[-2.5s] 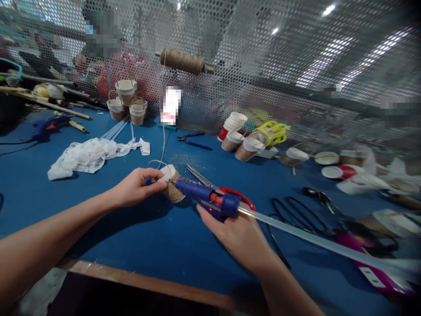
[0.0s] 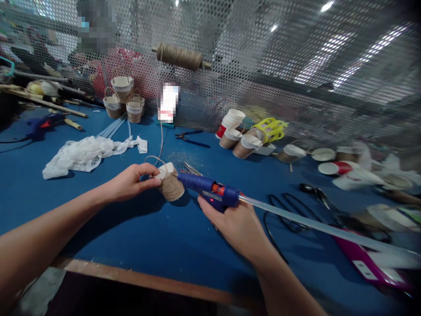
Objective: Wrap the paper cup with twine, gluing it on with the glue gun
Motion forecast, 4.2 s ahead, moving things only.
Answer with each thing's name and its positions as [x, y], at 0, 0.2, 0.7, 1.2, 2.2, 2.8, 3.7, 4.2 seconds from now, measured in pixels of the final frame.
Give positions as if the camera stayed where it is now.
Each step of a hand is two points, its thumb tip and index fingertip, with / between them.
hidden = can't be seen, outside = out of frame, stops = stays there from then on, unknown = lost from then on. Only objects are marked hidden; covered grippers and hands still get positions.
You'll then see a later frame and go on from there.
blue hot glue gun: [211, 190] [211, 189] [206, 194] [211, 190] [211, 187] [206, 190] [211, 184] [225, 164]
right hand: [218, 203]/[197, 197] [218, 203]/[197, 196] [203, 198]/[194, 203] [213, 204]/[194, 198] [216, 202]/[196, 196] [210, 204]/[192, 199] [207, 197]/[194, 196] [213, 170]/[217, 175]

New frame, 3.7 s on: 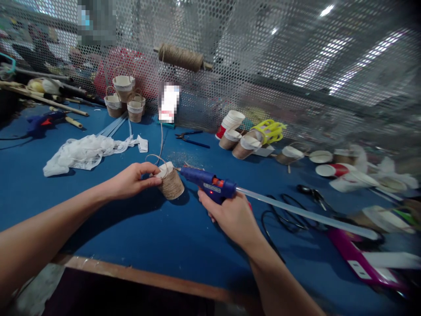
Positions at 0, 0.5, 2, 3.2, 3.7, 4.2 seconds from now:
twine-wrapped paper cup: [170, 182] [171, 181] [176, 204] [179, 217] [177, 215] [172, 216]
blue hot glue gun: [210, 183] [225, 164] [221, 168] stops
strand of jute twine: [161, 147] [161, 147] [182, 157] [179, 163] [176, 162] [168, 166]
left hand: [161, 180]/[161, 181] [161, 180]/[162, 180] [167, 197]/[167, 200] [168, 206]/[166, 212] [166, 203]/[169, 201] [173, 211]/[169, 210]
right hand: [207, 197]/[194, 195] [213, 170]/[217, 175] [189, 176]/[197, 183] [186, 183]/[193, 192] [188, 186]/[196, 193] [178, 192]/[187, 201]

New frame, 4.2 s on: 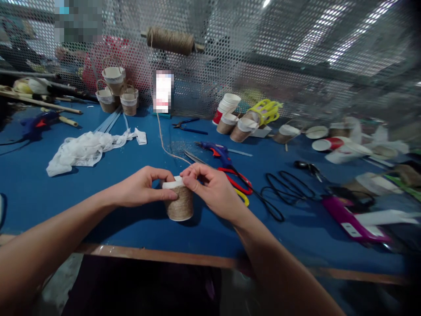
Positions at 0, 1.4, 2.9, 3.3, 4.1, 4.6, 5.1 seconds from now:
twine-wrapped paper cup: [178, 200] [180, 192] [174, 169] stops
blue hot glue gun: [220, 151] [220, 151] [219, 151] [211, 169] [206, 174] [211, 171] [213, 169]
strand of jute twine: [170, 154] [159, 139] stops
left hand: [179, 196]/[174, 195] [177, 187]/[171, 189] [166, 170]/[160, 174] stops
right hand: [182, 177]/[191, 185] [195, 164]/[190, 164] [206, 165]/[202, 165] [206, 183]/[195, 179] [201, 183]/[193, 183] [204, 184]/[194, 184] [215, 179]/[202, 176]

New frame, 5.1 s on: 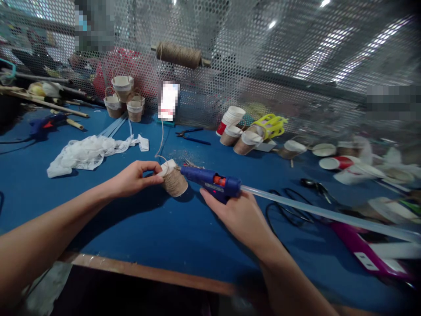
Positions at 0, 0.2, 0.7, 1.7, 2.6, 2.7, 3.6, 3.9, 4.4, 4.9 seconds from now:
blue hot glue gun: [213, 182] [212, 182] [215, 180] [215, 179] [207, 187] [206, 186] [213, 178] stops
right hand: [215, 193]/[202, 188] [216, 195]/[198, 189] [209, 189]/[201, 189] [206, 186]/[205, 194] [208, 200]/[192, 195] [206, 200]/[191, 196] [205, 185]/[202, 189] stops

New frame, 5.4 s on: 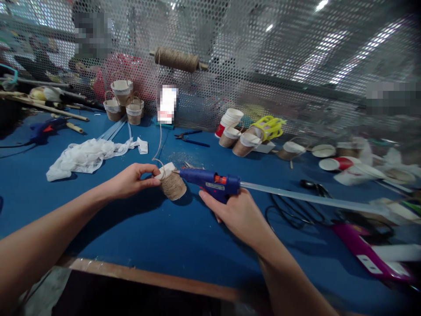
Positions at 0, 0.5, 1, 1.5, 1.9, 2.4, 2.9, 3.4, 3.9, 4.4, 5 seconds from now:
twine-wrapped paper cup: [172, 182] [171, 182] [172, 182] [172, 182] [172, 181] [173, 182] [174, 184] [178, 189] [179, 201] [181, 208] [182, 212]
blue hot glue gun: [213, 183] [212, 180] [212, 182] [214, 181] [221, 172] [229, 159] [221, 164] [225, 168] stops
strand of jute twine: [159, 148] [159, 148] [159, 148] [159, 148] [159, 148] [159, 148] [159, 148] [175, 144] [184, 149] stops
left hand: [160, 181]/[158, 183] [160, 181]/[159, 184] [161, 180]/[160, 183] [161, 180]/[160, 182] [162, 181]/[161, 183] [162, 181]/[160, 183] [163, 185]/[163, 186] [166, 188]/[165, 190] [167, 195]/[166, 198] [169, 201]/[168, 202] [168, 199]/[167, 200]
right hand: [202, 190]/[204, 195] [201, 188]/[205, 195] [201, 191]/[204, 198] [200, 190]/[209, 206] [209, 184]/[205, 189] [219, 164]/[219, 169] [212, 159]/[213, 160] [177, 166]/[181, 173] [190, 174]/[194, 179] [191, 179]/[197, 185] [192, 182]/[199, 187]

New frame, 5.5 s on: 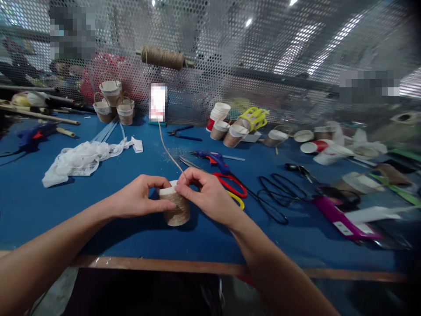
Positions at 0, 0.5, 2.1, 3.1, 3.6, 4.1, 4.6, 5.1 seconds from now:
twine-wrapped paper cup: [176, 205] [176, 202] [172, 190] [172, 181] stops
blue hot glue gun: [215, 159] [215, 159] [215, 158] [212, 176] [207, 182] [207, 183] [207, 183] [210, 181]
strand of jute twine: [168, 154] [173, 152] [153, 152] stops
left hand: [176, 204]/[172, 201] [174, 197]/[172, 199] [169, 187]/[162, 190] [165, 181]/[158, 182] stops
right hand: [176, 185]/[182, 188] [179, 180]/[186, 185] [212, 161]/[215, 158] [202, 184]/[203, 189] [200, 192]/[195, 189] unknown

